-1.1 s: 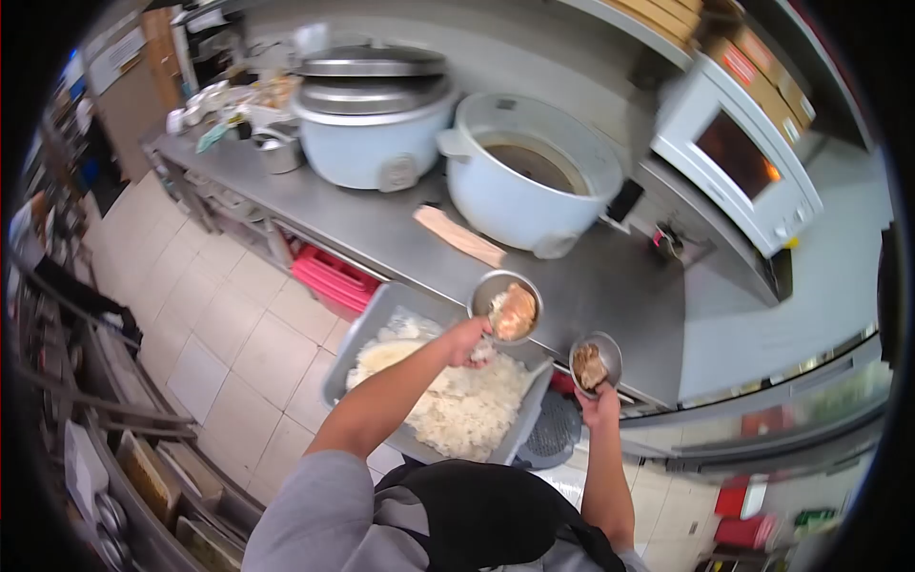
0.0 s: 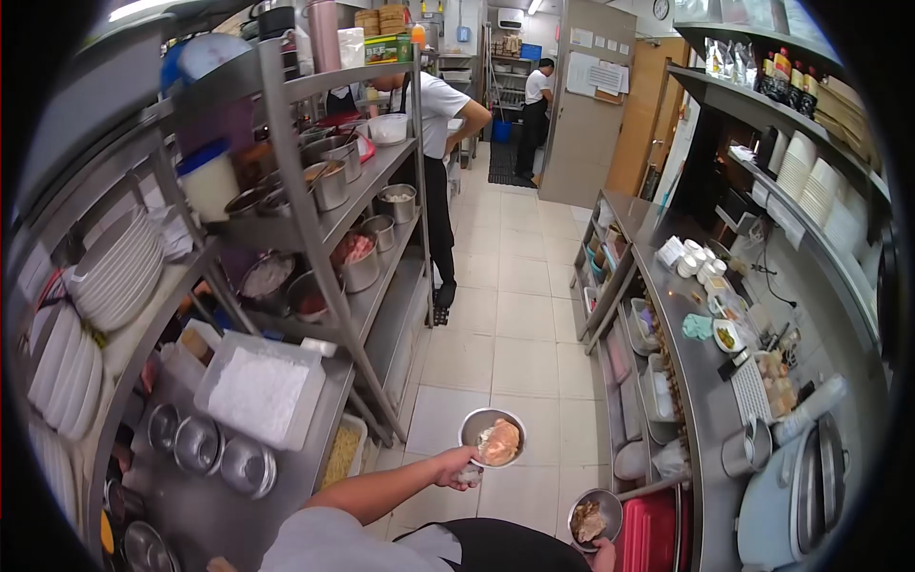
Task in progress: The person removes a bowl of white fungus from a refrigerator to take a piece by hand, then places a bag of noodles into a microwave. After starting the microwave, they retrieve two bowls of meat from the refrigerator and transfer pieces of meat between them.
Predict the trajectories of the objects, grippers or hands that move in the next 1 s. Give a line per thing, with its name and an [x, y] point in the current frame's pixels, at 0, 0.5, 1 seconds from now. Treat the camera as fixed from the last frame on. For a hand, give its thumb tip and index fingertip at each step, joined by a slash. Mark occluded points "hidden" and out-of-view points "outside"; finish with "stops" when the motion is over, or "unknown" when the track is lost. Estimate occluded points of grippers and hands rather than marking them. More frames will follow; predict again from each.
steel bowl of pink raw meat: [492, 438] [481, 311] [495, 226]
steel bowl of brown meat: [595, 519] [593, 328] [570, 249]
left hand: [482, 460]/[482, 471] [475, 328]/[482, 336] [497, 237]/[502, 242]
right hand: [595, 540]/[590, 533] [601, 340]/[599, 337] [579, 253]/[575, 255]

